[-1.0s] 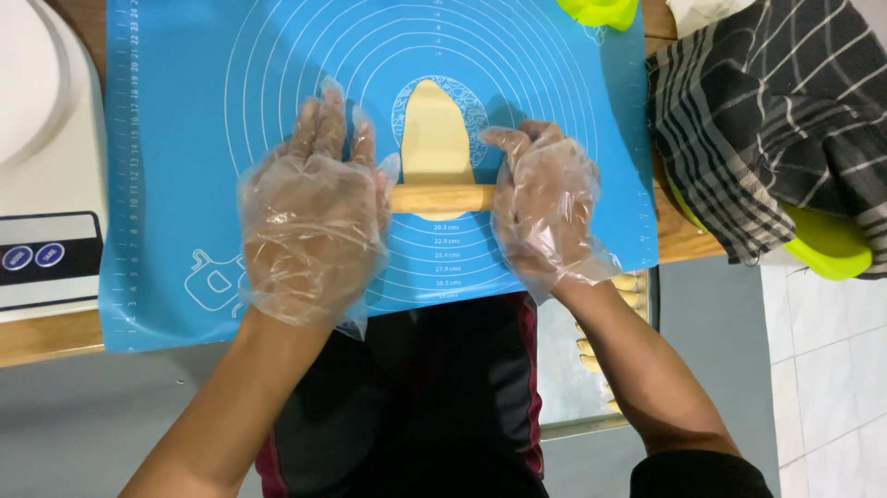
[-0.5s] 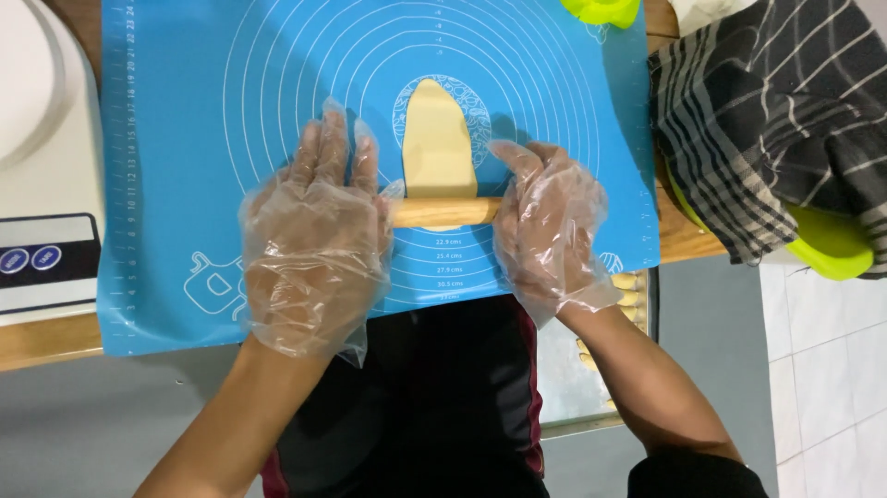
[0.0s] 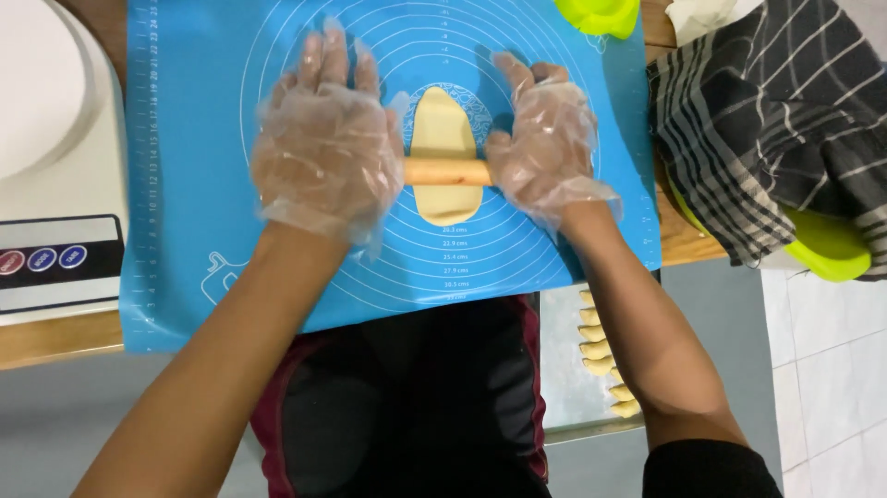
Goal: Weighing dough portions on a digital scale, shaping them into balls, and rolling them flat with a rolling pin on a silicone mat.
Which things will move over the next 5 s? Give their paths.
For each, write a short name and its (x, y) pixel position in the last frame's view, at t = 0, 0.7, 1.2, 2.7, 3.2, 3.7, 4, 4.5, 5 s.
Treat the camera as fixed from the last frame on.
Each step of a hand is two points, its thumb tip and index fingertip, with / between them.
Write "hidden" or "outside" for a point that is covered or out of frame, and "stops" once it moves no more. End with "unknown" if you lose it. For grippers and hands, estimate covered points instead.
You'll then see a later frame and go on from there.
wooden rolling pin: (399, 170) (394, 137) (412, 196) (399, 94) (414, 157) (411, 159) (412, 157) (416, 156) (424, 183)
flattened piece of dough: (445, 155) (444, 158) (447, 153) (448, 100) (453, 163) (465, 177) (466, 170) (458, 161) (462, 144)
left hand: (396, 110)/(361, 40) (380, 48)/outside (420, 188)/(381, 120) (349, 15)/(332, 28) (406, 118)/(378, 60) (427, 163)/(455, 169) (423, 144)/(444, 148) (425, 118)/(440, 140) (441, 91)/(446, 110)
right hand: (497, 128)/(511, 60) (510, 83)/(520, 10) (491, 163)/(495, 106) (508, 8)/(538, 6) (498, 114)/(491, 150) (542, 125)/(557, 59) (527, 155)/(515, 93) (502, 190)/(492, 152) (526, 176)/(517, 165)

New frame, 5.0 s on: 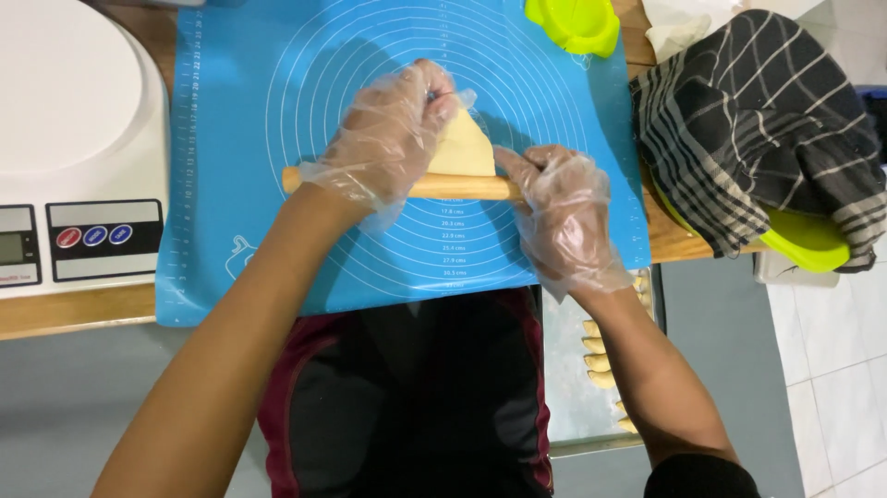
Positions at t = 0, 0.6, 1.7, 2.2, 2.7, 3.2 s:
wooden rolling pin: (427, 185) (487, 223) (586, 174) (600, 107) (577, 112) (474, 174)
flattened piece of dough: (459, 145) (486, 167) (425, 188) (452, 194) (464, 208) (447, 216)
left hand: (440, 100)/(445, 117) (466, 96)/(468, 121) (408, 155)/(392, 155) (442, 173)/(429, 160) (444, 199)/(429, 185) (397, 174)/(357, 204)
right hand: (519, 179)/(509, 167) (580, 173)/(553, 180) (602, 217)/(598, 208) (590, 206)/(590, 204) (573, 216)/(575, 207) (538, 225)/(547, 229)

